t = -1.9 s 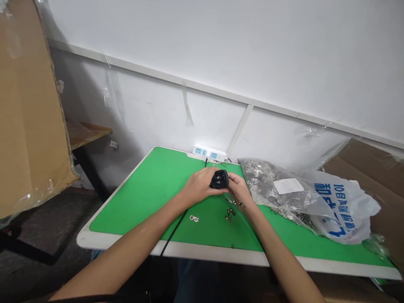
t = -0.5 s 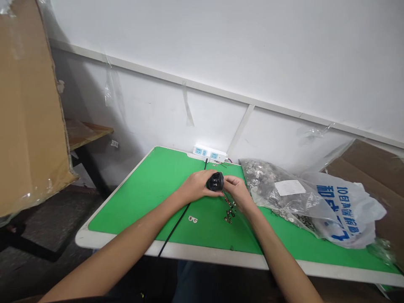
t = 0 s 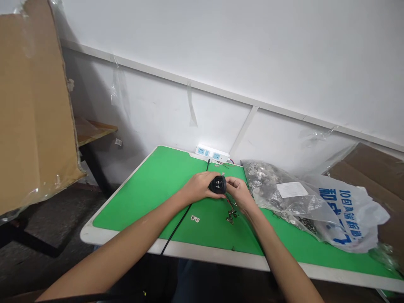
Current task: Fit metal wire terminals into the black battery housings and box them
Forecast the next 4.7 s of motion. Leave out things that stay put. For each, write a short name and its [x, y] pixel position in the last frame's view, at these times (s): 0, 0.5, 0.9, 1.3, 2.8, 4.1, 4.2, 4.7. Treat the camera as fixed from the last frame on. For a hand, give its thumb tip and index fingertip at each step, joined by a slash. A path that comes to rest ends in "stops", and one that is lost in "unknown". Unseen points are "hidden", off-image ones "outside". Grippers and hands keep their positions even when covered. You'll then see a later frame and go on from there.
left hand: [225, 198]/[222, 179] [224, 198]/[221, 181] [223, 198]/[221, 183] [223, 194]/[224, 175] [225, 186]/[227, 173] [228, 192]/[222, 174] stops

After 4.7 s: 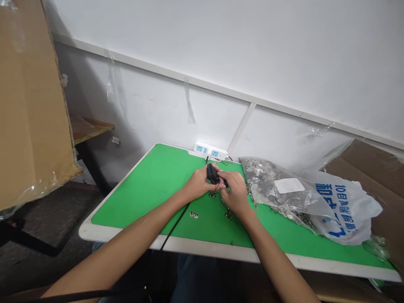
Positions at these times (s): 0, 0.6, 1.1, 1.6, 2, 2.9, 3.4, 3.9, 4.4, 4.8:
left hand: [226, 187]/[219, 172] [223, 184]/[218, 170] [225, 186]/[219, 172] [220, 174]/[211, 165] [222, 178]/[213, 170] [218, 179]/[211, 172] [219, 182]/[214, 168] [217, 184]/[212, 166] [213, 178]/[217, 172] [211, 188]/[212, 169]
right hand: [220, 181]/[215, 176] [217, 179]/[212, 177] [220, 179]/[214, 176] [224, 181]/[221, 168] [216, 197]/[215, 174] [213, 183]/[214, 177] [220, 179]/[214, 177] [233, 170]/[225, 172] [221, 177]/[219, 179] [219, 180]/[218, 183]

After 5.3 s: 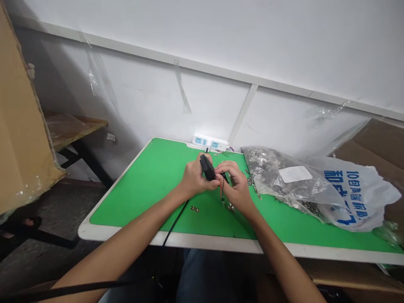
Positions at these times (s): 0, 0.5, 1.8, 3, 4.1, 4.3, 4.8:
black battery housing with wire terminals: [209, 168] [212, 170] [210, 170] [219, 164] stops
left hand: [219, 184]/[210, 166] [228, 187]/[212, 164] [201, 172]/[208, 168] [221, 171]/[224, 162] [221, 171]/[221, 162] [221, 170]/[223, 161] [221, 169]/[219, 160]
right hand: [218, 175]/[215, 176] [220, 179]/[213, 171] [208, 181]/[208, 172] [224, 165]/[228, 158] [223, 168]/[222, 155] [223, 166]/[224, 154] [224, 165]/[226, 154]

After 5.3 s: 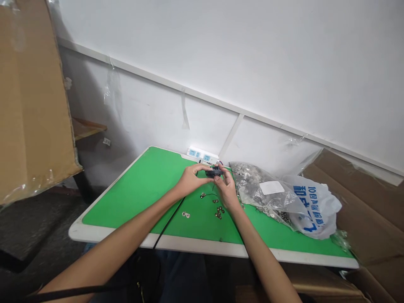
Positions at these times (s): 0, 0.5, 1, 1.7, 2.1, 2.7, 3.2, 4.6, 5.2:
black battery housing with wire terminals: [214, 173] [214, 172] [211, 174] [210, 178] [212, 175] [214, 174] [215, 177] [223, 188] [223, 183]
left hand: [214, 179]/[212, 171] [212, 179]/[216, 171] [207, 177]/[211, 174] [213, 184]/[214, 174] [214, 179]/[216, 172] [217, 182]/[219, 170] [217, 186]/[218, 174] [220, 192]/[225, 182] [215, 186]/[224, 176]
right hand: [216, 176]/[218, 165] [218, 175]/[223, 163] [214, 178]/[224, 162] [214, 178]/[220, 169] [216, 176]/[221, 164] [222, 174]/[213, 168] [225, 170]/[216, 170] unknown

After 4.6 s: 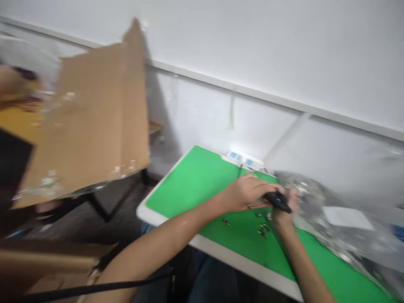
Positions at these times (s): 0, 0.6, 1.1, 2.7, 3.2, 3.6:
black battery housing with wire terminals: [277, 200] [277, 194] [273, 199] [276, 200] [285, 186] [274, 192]
left hand: [274, 204]/[280, 194] [266, 196]/[281, 187] [265, 201]/[279, 193] [268, 201]/[290, 194] [270, 185]/[271, 184] [272, 179]/[269, 190]

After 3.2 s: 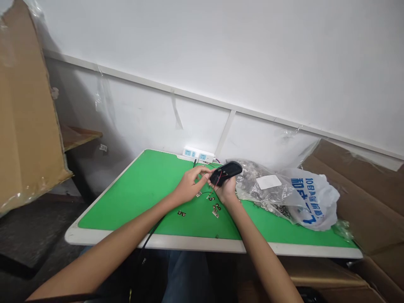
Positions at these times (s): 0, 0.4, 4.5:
black battery housing with wire terminals: [225, 173] [215, 180] hidden
left hand: [209, 175]/[212, 174] [209, 169]/[212, 179] [202, 169]/[204, 160]
right hand: [228, 168]/[214, 171] [227, 169]/[218, 169] [266, 217]/[262, 204]

